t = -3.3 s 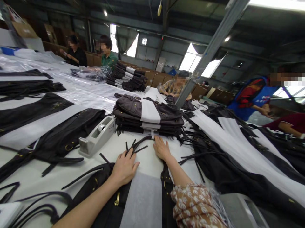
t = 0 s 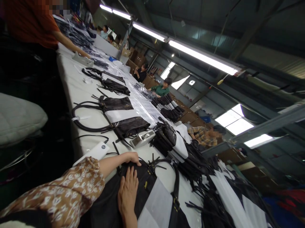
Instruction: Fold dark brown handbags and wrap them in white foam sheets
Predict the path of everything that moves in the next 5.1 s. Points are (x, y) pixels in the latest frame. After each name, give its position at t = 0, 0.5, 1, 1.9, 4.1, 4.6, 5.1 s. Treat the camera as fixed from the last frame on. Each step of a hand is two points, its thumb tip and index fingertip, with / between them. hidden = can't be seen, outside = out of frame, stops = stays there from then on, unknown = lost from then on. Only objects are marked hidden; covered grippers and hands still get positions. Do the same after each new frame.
dark brown handbag with white foam band: (145, 203) (146, 212) (149, 223) outside outside outside outside
left hand: (141, 166)/(137, 164) (121, 163)/(120, 165) (120, 187)/(117, 181) (126, 187)/(124, 184) (132, 181)/(124, 179) (119, 176)/(114, 177) (121, 167)/(114, 173)
right hand: (125, 176)/(130, 167) (122, 177)/(127, 167) (122, 179)/(126, 169) outside outside outside outside/(147, 213)

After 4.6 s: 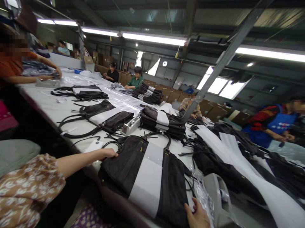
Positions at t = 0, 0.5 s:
right hand: (188, 203)/(192, 198) (141, 174)/(145, 165)

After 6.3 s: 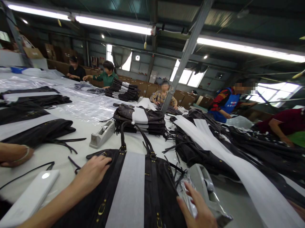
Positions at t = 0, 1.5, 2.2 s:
dark brown handbag with white foam band: (129, 193) (134, 168) (134, 174)
left hand: (106, 168)/(112, 161) (127, 125)/(128, 129) (133, 131)/(131, 134)

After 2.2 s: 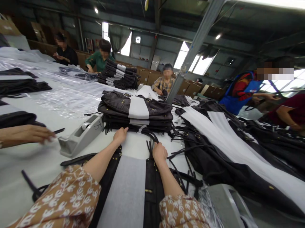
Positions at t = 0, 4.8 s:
dark brown handbag with white foam band: (126, 193) (119, 208)
left hand: (127, 128)/(124, 132) (83, 169)/(83, 171)

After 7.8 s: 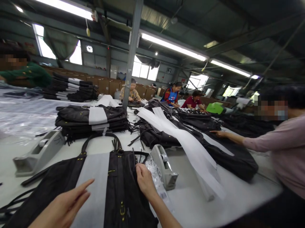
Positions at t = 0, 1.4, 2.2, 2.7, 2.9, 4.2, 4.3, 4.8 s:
dark brown handbag with white foam band: (91, 193) (83, 210) stops
white hang tag in clear plastic sleeve: hidden hidden hidden (164, 199) (168, 203) (142, 201) hidden hidden
left hand: (89, 193)/(94, 180) (141, 172)/(137, 161) (135, 177)/(136, 170) (135, 178)/(135, 171) (134, 178)/(136, 171) (118, 184)/(119, 192) (118, 183)/(120, 189) (95, 158)/(100, 164)
right hand: (139, 166)/(135, 167) (162, 186)/(160, 190) (162, 187)/(160, 191) (168, 205)/(172, 202) (171, 207)/(173, 204) unknown

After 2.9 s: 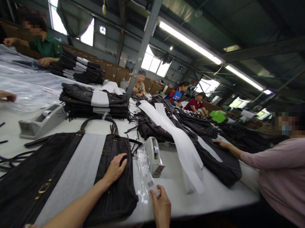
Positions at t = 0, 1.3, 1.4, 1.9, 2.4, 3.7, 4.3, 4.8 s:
dark brown handbag with white foam band: (76, 179) (76, 179) (76, 179) (76, 179) (92, 153) hidden (80, 146) (80, 146)
white hang tag in clear plastic sleeve: (151, 186) (128, 176) hidden hidden hidden (79, 126) (71, 144) (72, 143)
left hand: (125, 159)/(128, 154) (111, 159)/(110, 166) (110, 158)/(111, 164) (93, 133)/(97, 140) (86, 129)/(81, 128) unknown

